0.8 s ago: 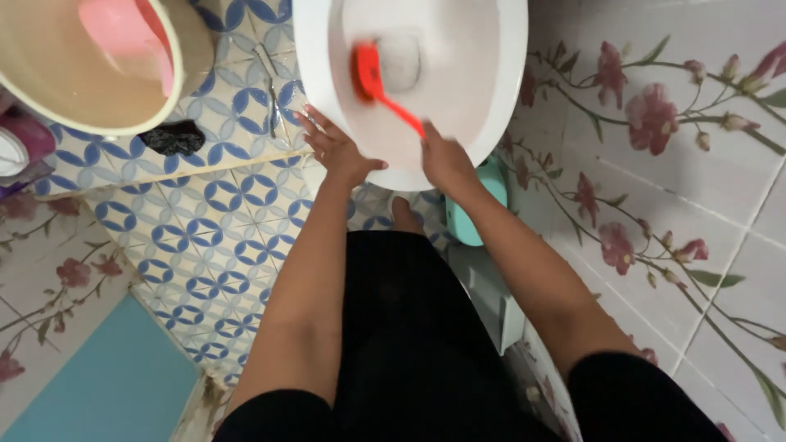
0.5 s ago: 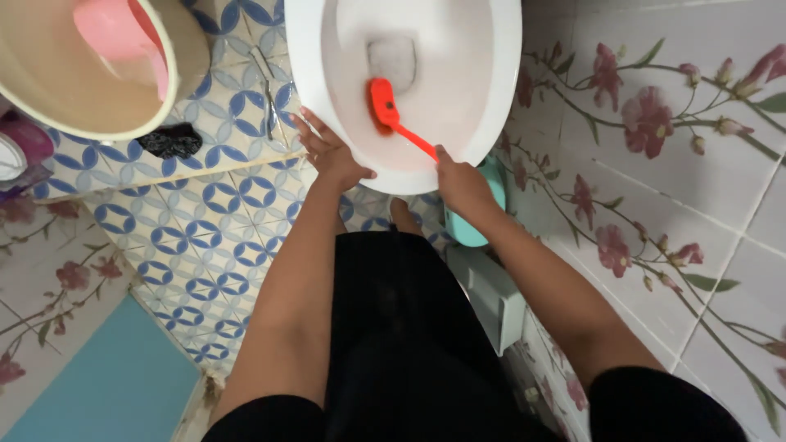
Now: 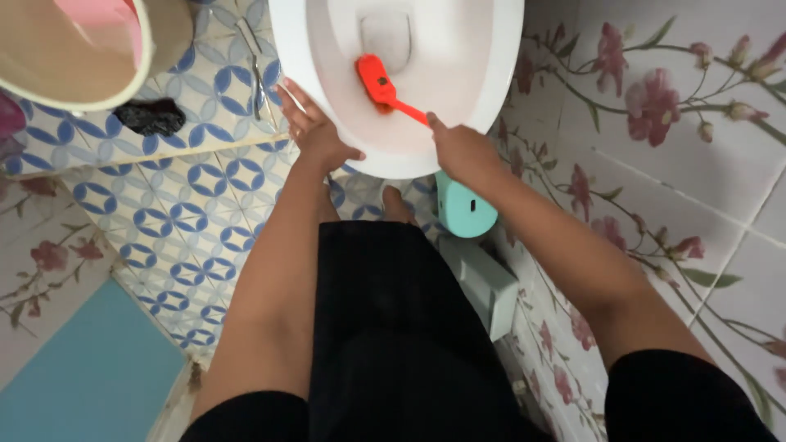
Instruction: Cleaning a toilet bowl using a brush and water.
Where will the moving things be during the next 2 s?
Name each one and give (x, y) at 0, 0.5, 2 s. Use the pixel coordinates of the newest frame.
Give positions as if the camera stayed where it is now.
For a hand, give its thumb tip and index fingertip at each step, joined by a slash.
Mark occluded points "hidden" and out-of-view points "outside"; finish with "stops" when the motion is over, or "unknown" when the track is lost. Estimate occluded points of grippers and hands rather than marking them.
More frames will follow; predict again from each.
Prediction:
red toilet brush: (387, 96) (397, 102) (366, 131)
left hand: (366, 155)/(289, 80) (364, 156)/(323, 79) (359, 158)/(279, 89)
right hand: (439, 139)/(430, 113) (452, 138)/(438, 113) (434, 167)/(426, 141)

